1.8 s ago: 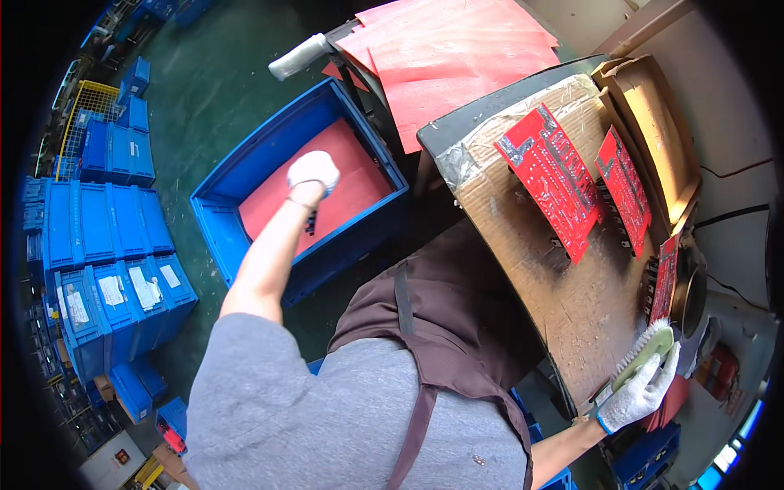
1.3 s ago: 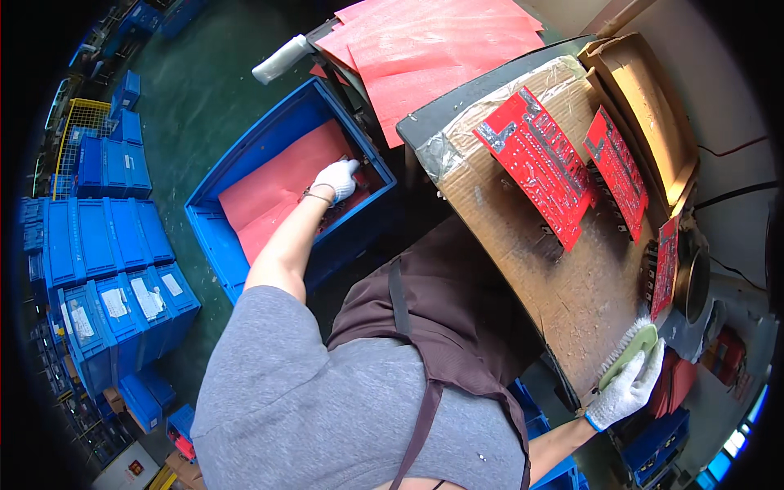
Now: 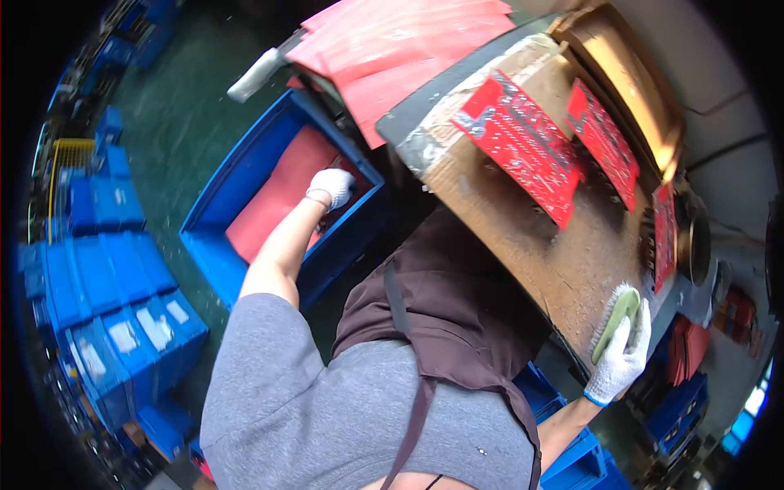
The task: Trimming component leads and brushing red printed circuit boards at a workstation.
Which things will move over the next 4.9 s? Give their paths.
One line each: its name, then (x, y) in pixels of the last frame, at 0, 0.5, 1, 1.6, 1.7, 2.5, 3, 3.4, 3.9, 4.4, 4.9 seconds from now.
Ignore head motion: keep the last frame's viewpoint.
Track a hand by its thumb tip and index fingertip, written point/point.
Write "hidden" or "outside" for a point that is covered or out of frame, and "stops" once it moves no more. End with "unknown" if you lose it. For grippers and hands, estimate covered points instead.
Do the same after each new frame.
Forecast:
green scrub brush with white bristles: (615, 323) (639, 327) (695, 242) (689, 240) (702, 250) (619, 279) (569, 220) (621, 248) (584, 256) (603, 264) (594, 289)
red circuit board: (521, 145) (521, 145) (519, 154) (600, 247) (600, 261) (581, 258) (581, 270) (579, 263) (574, 267) stops
left hand: (342, 192)/(344, 191) (315, 127)/(320, 138) (442, 88)/(438, 105) (530, 196)/(531, 213) (556, 227)/(548, 231) (540, 264)/(545, 235) (541, 262)/(549, 235) (541, 277)/(545, 235) (533, 273)/(538, 234) (530, 270)/(539, 233) (491, 215)/(532, 232)
right hand: (623, 321)/(640, 303) (650, 330)/(664, 317) (707, 239)/(713, 231) (702, 235)/(707, 227) (709, 244)/(716, 237) (612, 261)/(621, 241) (583, 229)/(593, 203) (621, 243)/(630, 223) (605, 260)/(618, 240) (605, 270)/(620, 250) (584, 285)/(601, 264)

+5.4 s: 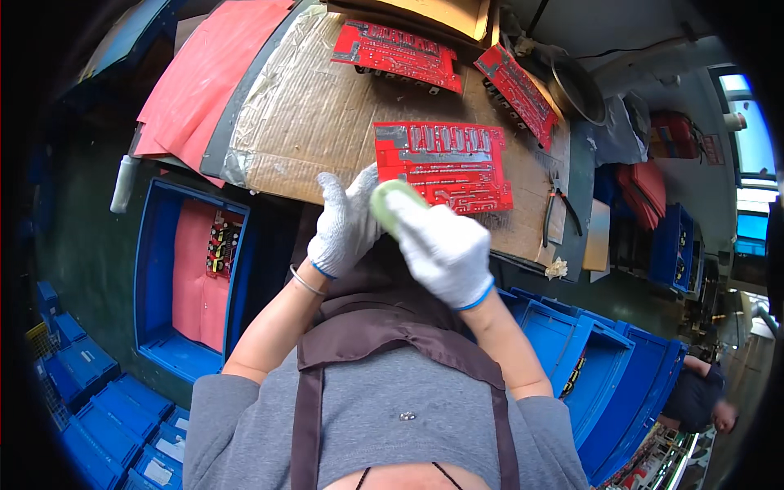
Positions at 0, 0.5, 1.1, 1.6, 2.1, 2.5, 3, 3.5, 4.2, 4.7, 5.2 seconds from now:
green scrub brush with white bristles: (403, 216) (451, 169) (447, 149) (428, 204) (427, 173) (440, 148) (393, 195) (419, 128) (407, 223) (451, 215) (413, 196)
red circuit board: (442, 169) (438, 172) (429, 174) (440, 176) (441, 174) (436, 172) (441, 166) (438, 171) (434, 186) stops
left hand: (317, 172)/(384, 162) (379, 211)/(377, 162) (326, 172)/(382, 166) (360, 170)/(390, 164) (338, 165)/(390, 163) (328, 183)/(381, 173) (317, 161)/(395, 159) (323, 156)/(399, 156) (356, 179)/(377, 181) (358, 181)/(378, 182) (346, 184)/(373, 175)
right hand: (419, 225)/(407, 194) (438, 176)/(435, 145) (447, 151)/(448, 124) (426, 222)/(416, 195) (433, 183)/(418, 154) (440, 152)/(432, 125) (395, 218)/(375, 192) (422, 132)/(409, 105) (415, 236)/(406, 210) (455, 217)/(457, 189) (413, 206)/(411, 179)

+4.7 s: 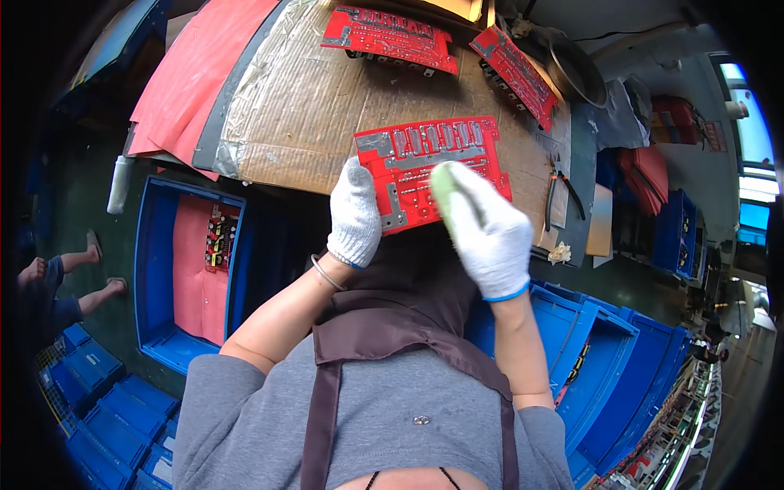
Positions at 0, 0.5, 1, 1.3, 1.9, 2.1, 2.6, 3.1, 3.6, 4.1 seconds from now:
green scrub brush with white bristles: (451, 198) (410, 180) (515, 208) (505, 210) (495, 184) (417, 186) (506, 146) (434, 142) (388, 184) (465, 143)
left hand: (354, 167)/(376, 167) (342, 170)/(370, 160) (336, 163)/(362, 161) (337, 161)/(362, 159) (339, 165)/(369, 164) (342, 171)/(364, 166) (356, 169)/(371, 166) (343, 172)/(377, 156) (346, 178)/(373, 166) (335, 180)/(368, 162)
right hand: (455, 200)/(456, 171) (410, 190)/(408, 162) (517, 198)/(522, 177) (511, 207)/(518, 184) (494, 174)/(500, 152) (419, 200)/(416, 176) (516, 125)/(516, 110) (436, 138)/(432, 113) (393, 199)/(386, 172) (470, 142)/(469, 117)

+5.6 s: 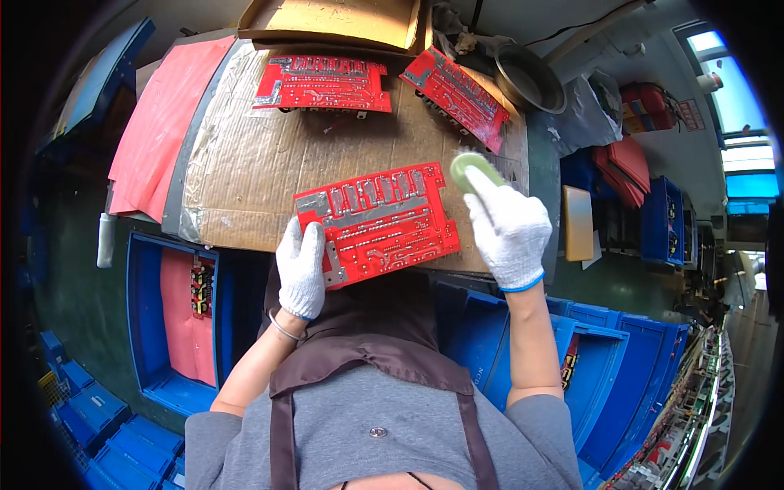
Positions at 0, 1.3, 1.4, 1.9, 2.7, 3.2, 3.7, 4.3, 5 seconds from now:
green scrub brush with white bristles: (479, 183) (487, 168) (482, 170) (480, 169) (484, 165) (475, 164) (495, 168) (481, 224) (512, 221)
right hand: (467, 200)/(466, 174) (482, 208)/(454, 186) (481, 209)/(452, 186) (472, 208)/(452, 191) (481, 205)/(458, 188) (470, 204)/(453, 191) (497, 212)/(470, 187) (478, 265)/(453, 246) (510, 241)/(494, 217)

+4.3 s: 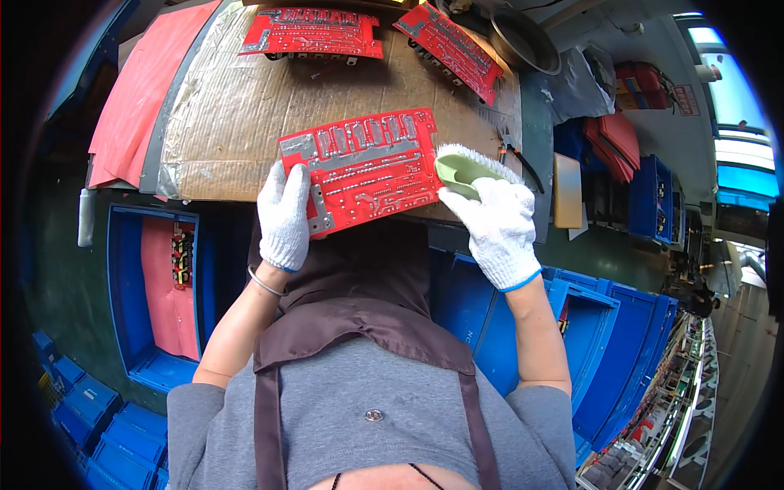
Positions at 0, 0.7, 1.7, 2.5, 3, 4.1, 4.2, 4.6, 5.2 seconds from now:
green scrub brush with white bristles: (474, 173) (507, 170) (386, 199) (459, 190) (414, 159) (314, 141) (339, 84) (421, 150) (386, 150)
left hand: (296, 169)/(305, 161) (297, 169)/(306, 163) (284, 165)/(309, 168) (263, 169)/(306, 154) (252, 181)/(311, 150) (281, 180)/(304, 163) (282, 178)/(309, 162) (278, 176)/(308, 160) (267, 174)/(302, 159)
right hand: (471, 215)/(445, 194) (504, 191)/(487, 166) (399, 213)/(379, 193) (460, 195)/(447, 170) (402, 167)/(383, 147) (314, 165)/(292, 142) (335, 105)/(325, 88) (429, 130)/(415, 111) (387, 162)/(374, 145)

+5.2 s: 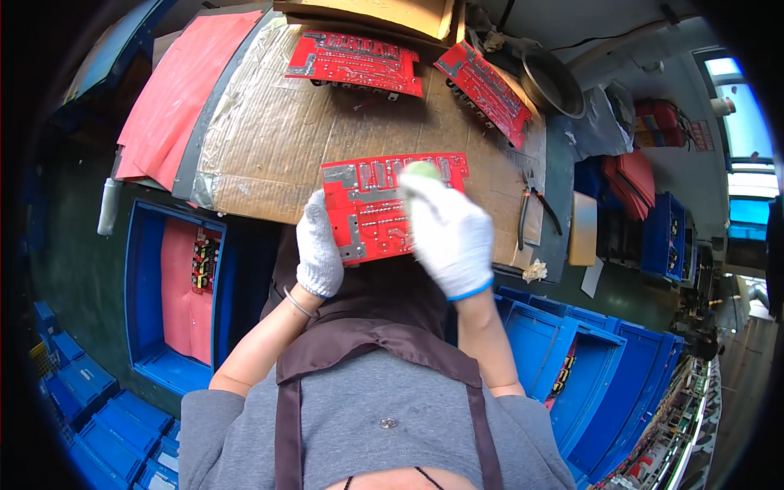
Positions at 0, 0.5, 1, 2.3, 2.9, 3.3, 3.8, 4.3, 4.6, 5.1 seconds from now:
green scrub brush with white bristles: (423, 195) (493, 169) (359, 173) (382, 166) (548, 144) (550, 89) (566, 83) (406, 181) (403, 171) (386, 131)
red circuit board: (396, 206) (315, 217) (141, 314) (173, 249) stops
red circuit board: (355, 62) (355, 62) (355, 62) (355, 62) (362, 64) (380, 94) (411, 156) (407, 156) (405, 156) (397, 164)
left hand: (307, 204)/(340, 192) (267, 210)/(282, 212) (139, 308)/(141, 310) (163, 239)/(160, 239) (291, 53)/(295, 60) (298, 109)/(305, 101) (349, 173)/(358, 168) (313, 168)/(368, 162) (311, 167)/(374, 161) (330, 170)/(370, 174)
right hand: (423, 206)/(411, 189) (500, 158)/(491, 133) (363, 164)/(346, 145) (384, 174)/(371, 146) (560, 132)/(570, 109) (555, 72)/(557, 65) (563, 72)/(567, 61) (406, 164)/(403, 134) (397, 152)/(395, 123) (384, 129)/(385, 104)

